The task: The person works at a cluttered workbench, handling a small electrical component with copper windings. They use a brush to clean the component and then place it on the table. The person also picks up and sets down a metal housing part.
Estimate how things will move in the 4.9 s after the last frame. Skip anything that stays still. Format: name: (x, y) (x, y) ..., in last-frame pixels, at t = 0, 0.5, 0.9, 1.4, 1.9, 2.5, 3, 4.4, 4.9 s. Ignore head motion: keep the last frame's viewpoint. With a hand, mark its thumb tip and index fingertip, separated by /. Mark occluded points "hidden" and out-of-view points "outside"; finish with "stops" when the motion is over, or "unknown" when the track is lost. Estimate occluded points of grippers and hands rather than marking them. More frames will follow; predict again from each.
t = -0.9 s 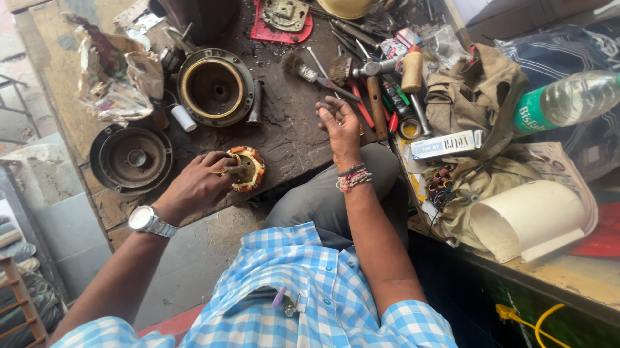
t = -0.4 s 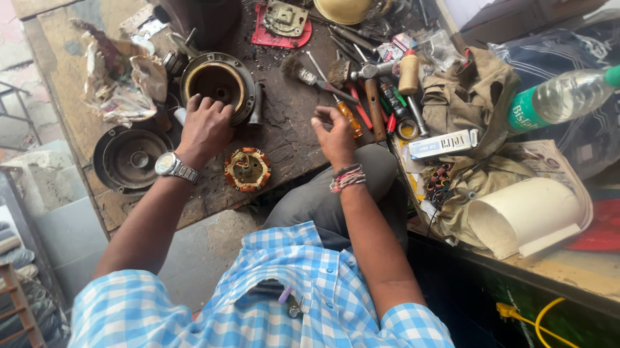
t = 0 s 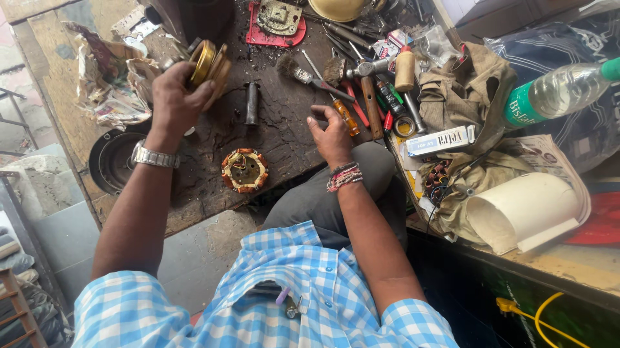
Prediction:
brass ring: (202, 64) (302, 123) (277, 88) (264, 68) (276, 44) (288, 42) (300, 67) (286, 45) (291, 41)
round beige metal motor housing cover: (217, 75) (300, 118) (300, 123) stops
dark-handled paintbrush: (306, 77) (306, 77) (306, 77) (311, 78) (308, 60) (285, 90) (325, 33) (300, 97) (328, 48)
left hand: (214, 84)/(206, 79) (302, 153)/(307, 136) (271, 93)/(266, 81) (258, 64)/(255, 58) (273, 34)/(271, 35) (285, 42)/(277, 36) (304, 54)/(295, 54) (272, 43)/(274, 41) (280, 42)/(280, 37)
right hand: (308, 117)/(314, 108) (334, 102)/(335, 95) (333, 107)/(340, 94) (335, 97)/(338, 82) (322, 104)/(328, 85) (309, 109)/(305, 111) (314, 72)/(332, 53) (313, 102)/(313, 91) (334, 79)/(342, 63)

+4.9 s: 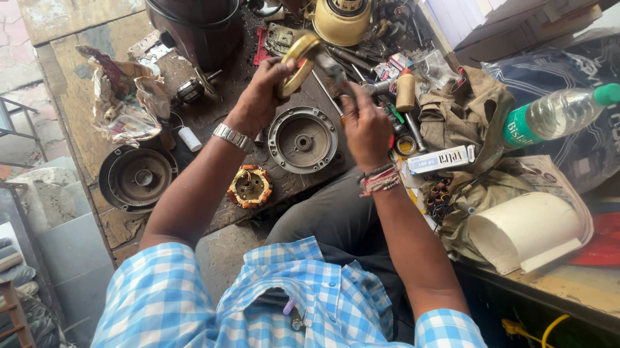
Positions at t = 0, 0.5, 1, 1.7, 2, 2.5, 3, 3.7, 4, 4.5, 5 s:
brass ring: (297, 65) (262, 69) (225, 119) (230, 126) stops
round beige metal motor housing cover: (303, 140) (303, 140) (303, 140) (307, 47) (298, 38) (273, 39) (269, 51) (287, 93) (307, 123) (301, 126) (313, 116)
dark-handled paintbrush: (332, 71) (336, 86) (341, 95) (332, 76) (338, 65) (383, 42) (327, 75) (345, 90) (398, 84) (393, 85) (393, 85)
left hand: (287, 64)/(287, 60) (284, 88)/(244, 56) (265, 137)/(248, 113) (287, 55)/(277, 44) (278, 52)/(267, 49) (260, 48)/(255, 57) (250, 51)/(253, 49) (275, 113)/(273, 113) (296, 145)/(298, 140) (291, 162)/(304, 155) (312, 102)/(317, 86)
right hand: (338, 99)/(345, 85) (343, 119)/(352, 105) (350, 126)/(355, 117) (332, 97)/(338, 85) (341, 88)/(351, 73) (379, 94)/(391, 79) (346, 99)/(351, 78) (364, 101)/(366, 88) (407, 109)/(414, 100) (301, 158)/(311, 113) (352, 120)/(329, 109)

